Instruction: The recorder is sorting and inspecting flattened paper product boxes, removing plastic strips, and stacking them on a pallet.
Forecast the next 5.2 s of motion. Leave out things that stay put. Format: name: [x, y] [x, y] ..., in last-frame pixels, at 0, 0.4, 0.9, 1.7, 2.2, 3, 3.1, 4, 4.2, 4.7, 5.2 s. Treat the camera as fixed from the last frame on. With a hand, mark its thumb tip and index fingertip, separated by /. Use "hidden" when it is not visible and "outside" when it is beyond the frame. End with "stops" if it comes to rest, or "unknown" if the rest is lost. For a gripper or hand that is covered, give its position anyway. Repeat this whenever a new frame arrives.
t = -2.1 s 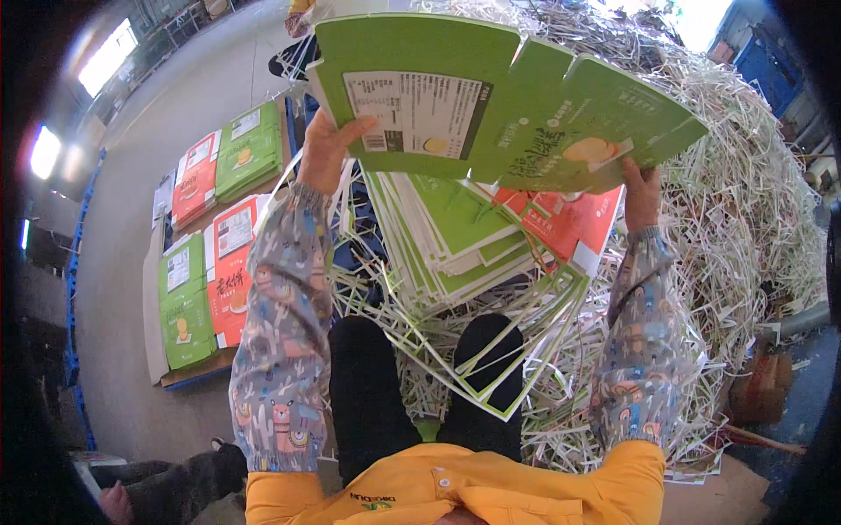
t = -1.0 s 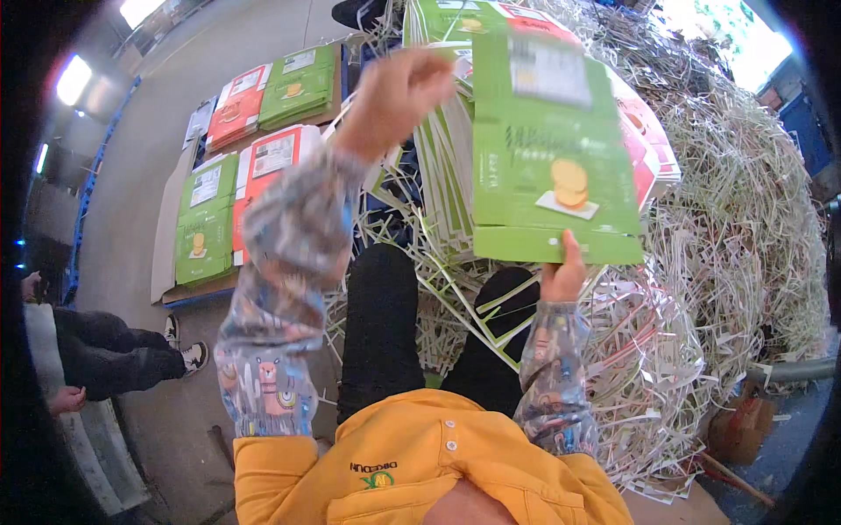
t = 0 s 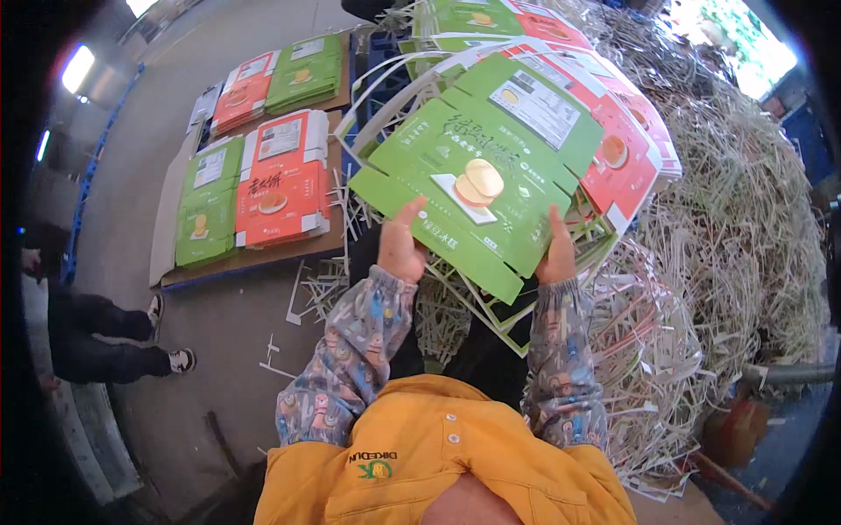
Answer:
green flattened box: [486, 164] [503, 142] [301, 100] [134, 208] [205, 208] [214, 199] stops
bundle of red flattened boxes: [612, 142] [612, 142] [612, 142] [612, 142] [612, 142] [612, 142] [612, 142] [612, 142] [612, 142] [607, 121] [590, 151]
long green, white and red trim strips: hidden hidden hidden hidden hidden hidden hidden [552, 321] [552, 321] [552, 321] [504, 291]
left hand: [424, 202]/[424, 192] [465, 202]/[460, 173] [260, 238]/[242, 212] [121, 223]/[121, 217] [212, 252]/[210, 254] [341, 297]/[341, 293] [350, 287]/[350, 283] [427, 276]/[428, 255] [435, 278]/[436, 258] [429, 275]/[429, 258] [495, 206]/[501, 214]
right hand: [559, 209]/[544, 203] [541, 208]/[531, 196] [409, 133]/[391, 120] [409, 195]/[407, 199] [463, 232]/[462, 236] [499, 260]/[494, 259] [506, 257]/[501, 256] [636, 238]/[633, 239] [640, 227]/[631, 229] [618, 219]/[614, 218] [558, 259]/[559, 246]

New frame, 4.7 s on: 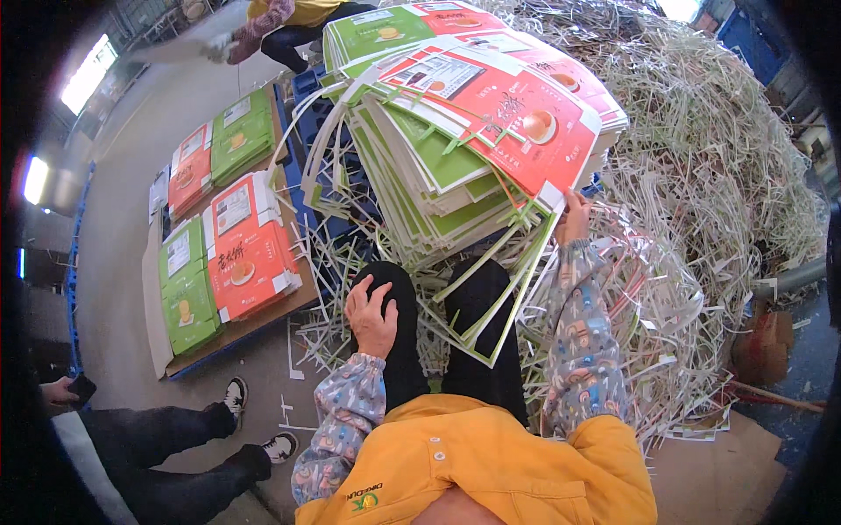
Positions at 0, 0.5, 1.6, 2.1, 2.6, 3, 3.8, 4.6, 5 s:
bundle of red flattened boxes: [497, 108] [469, 152] [468, 145] [468, 151] [470, 156] [472, 153] [469, 193] [403, 236] [383, 229]
long green, white and red trim strips: [489, 335] [434, 320] [431, 304] [425, 312] [428, 313] [417, 325] [396, 360] [298, 413] [267, 420]
left hand: [390, 304]/[386, 287] [428, 223]/[438, 226] [446, 192]/[449, 203] [445, 198]/[447, 204] [445, 210]/[438, 211] [436, 208]/[426, 201] [371, 190]/[374, 199] [322, 237]/[341, 219] [300, 258]/[304, 232]
right hand: [567, 188]/[563, 188] [507, 254]/[506, 240] [579, 191]/[580, 188] [573, 179]/[578, 178] [569, 155]/[580, 166] [588, 151]/[597, 157] [578, 197]/[585, 183] [530, 270]/[510, 190] [534, 267]/[533, 173]

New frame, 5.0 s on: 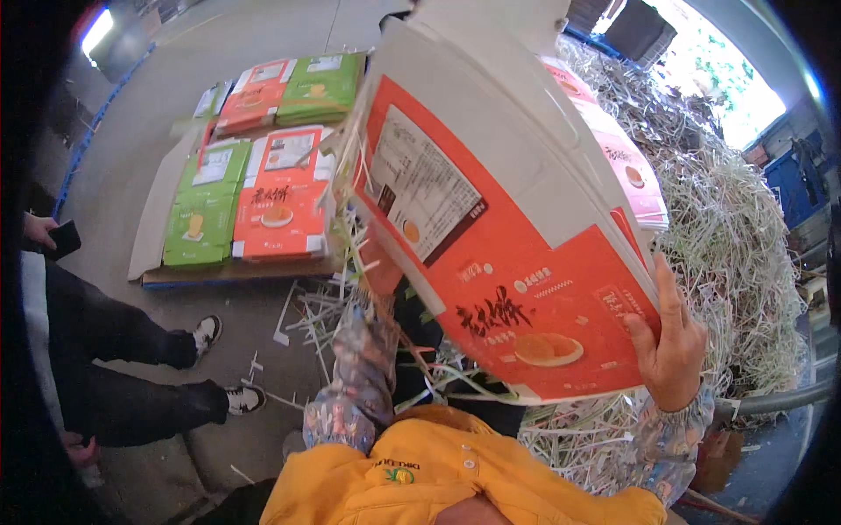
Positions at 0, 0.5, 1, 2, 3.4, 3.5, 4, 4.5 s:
bundle of red flattened boxes: [499, 243] [499, 252] [506, 259] [520, 254] [548, 189] [541, 189] [548, 191] [563, 193]
green and white side trim strips: hidden hidden hidden hidden [451, 167] [432, 182] [461, 143] [491, 163]
long green, white and red trim strips: [460, 396] [459, 398] [472, 399] [469, 398] [421, 222] [414, 222] [441, 231] [448, 257]
left hand: [366, 231]/[378, 207] [369, 229]/[386, 207] [368, 298]/[380, 275] [401, 191]/[397, 174] [489, 242]/[493, 243] [486, 240]/[489, 241] [468, 170]/[453, 150] [490, 212]/[487, 206]
right hand: [629, 315]/[662, 256] [644, 322]/[679, 276] [641, 322]/[668, 283] [638, 313]/[665, 263] [577, 268]/[570, 263] [567, 268]/[568, 264] [575, 283]/[574, 273] [619, 284]/[611, 276]

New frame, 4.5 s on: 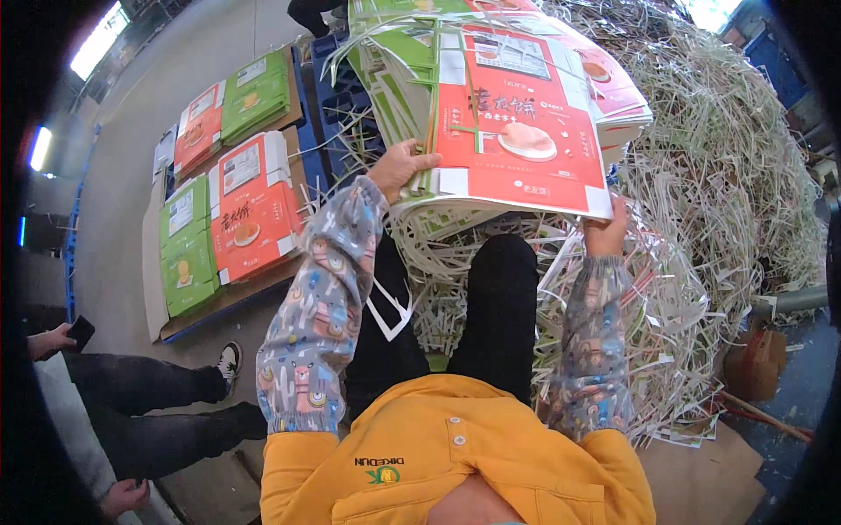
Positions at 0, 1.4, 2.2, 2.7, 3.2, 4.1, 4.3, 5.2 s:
bundle of red flattened boxes: [519, 112] [539, 122] [541, 125] [544, 127] [547, 127] [549, 133] [548, 136] [567, 151]
green and white side trim strips: [428, 105] [464, 158] [478, 169] [480, 179] [482, 167] [386, 123] [438, 118] [334, 104]
long green, white and red trim strips: [414, 217] [450, 261] [477, 274] [470, 285] [473, 285] [487, 286] [489, 289] [516, 314]
left hand: [440, 156]/[440, 150] [455, 184]/[450, 200] [512, 223]/[493, 222] [479, 231]/[474, 229] [481, 191]/[475, 185] [362, 159]/[355, 141] [466, 135]/[446, 149] [326, 133]/[324, 130]
right hand: [616, 198]/[605, 190] [547, 204]/[546, 196] [561, 210]/[562, 201] [568, 213]/[565, 207] [573, 211]/[569, 203] [588, 219]/[584, 209] [588, 230]/[583, 219] [614, 252]/[607, 241]

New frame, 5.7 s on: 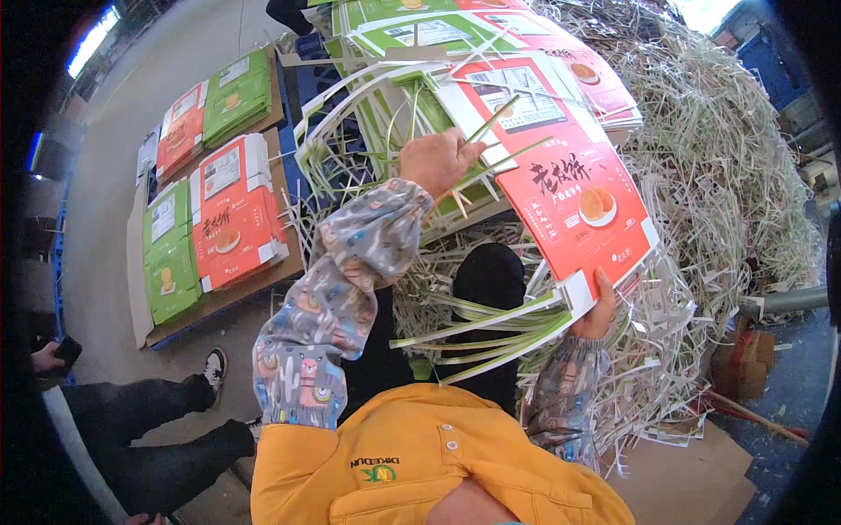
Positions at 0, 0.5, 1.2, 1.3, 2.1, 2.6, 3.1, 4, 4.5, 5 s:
bundle of red flattened boxes: [559, 164] [559, 165] [561, 163] [557, 160] [513, 181] [526, 153] [524, 155] [523, 125] [475, 142] [474, 142]
green and white side trim strips: [467, 142] [470, 157] [373, 73] [344, 88] [444, 4] [377, 64] [377, 64] [377, 64] hidden hidden
long green, white and red trim strips: [499, 335] [499, 335] [496, 333] [494, 333] [481, 346] [439, 306] [450, 309] [544, 323] [650, 266] [618, 250]
left hand: [479, 152]/[462, 148] [477, 161]/[472, 165] [438, 119]/[426, 69] [415, 110]/[398, 48] outside [458, 184]/[450, 200] [514, 229]/[514, 218] [485, 163]/[488, 160] [394, 178]/[405, 169] [396, 178]/[408, 180]
right hand: [602, 271]/[596, 256] [603, 271]/[597, 256] [613, 272]/[605, 256] [610, 273]/[601, 257] [598, 301]/[590, 276] [541, 256]/[535, 246] [493, 270]/[487, 267] [526, 326]/[517, 337] [722, 279]/[724, 285] [600, 269]/[611, 261]

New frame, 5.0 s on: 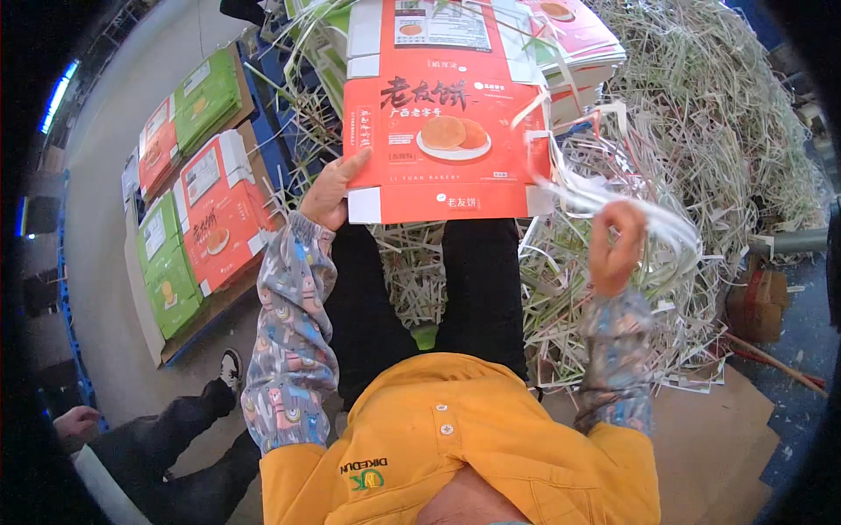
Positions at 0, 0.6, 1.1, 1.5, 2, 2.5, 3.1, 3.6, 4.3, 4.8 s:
bundle of red flattened boxes: [444, 98] [437, 100] [431, 100] [427, 97] [424, 103] [423, 98] [411, 99] stops
long green, white and red trim strips: [618, 197] [585, 199] [552, 179] [552, 195] stops
left hand: [365, 151]/[380, 150] [345, 176]/[361, 161] [343, 182]/[360, 164] [348, 183]/[364, 162] [354, 182]/[369, 162] [362, 180]/[377, 164] [363, 186]/[371, 165] [366, 184]/[371, 156] [376, 207]/[372, 157] [364, 191]/[373, 155]
right hand: [601, 218]/[611, 209] [552, 232]/[561, 220] [521, 193]/[516, 169] [434, 240]/[438, 182] [429, 216]/[427, 172] [425, 205]/[423, 167] [436, 173]/[428, 150] [428, 186]/[422, 163] [423, 191]/[406, 164] [432, 206]/[405, 181]

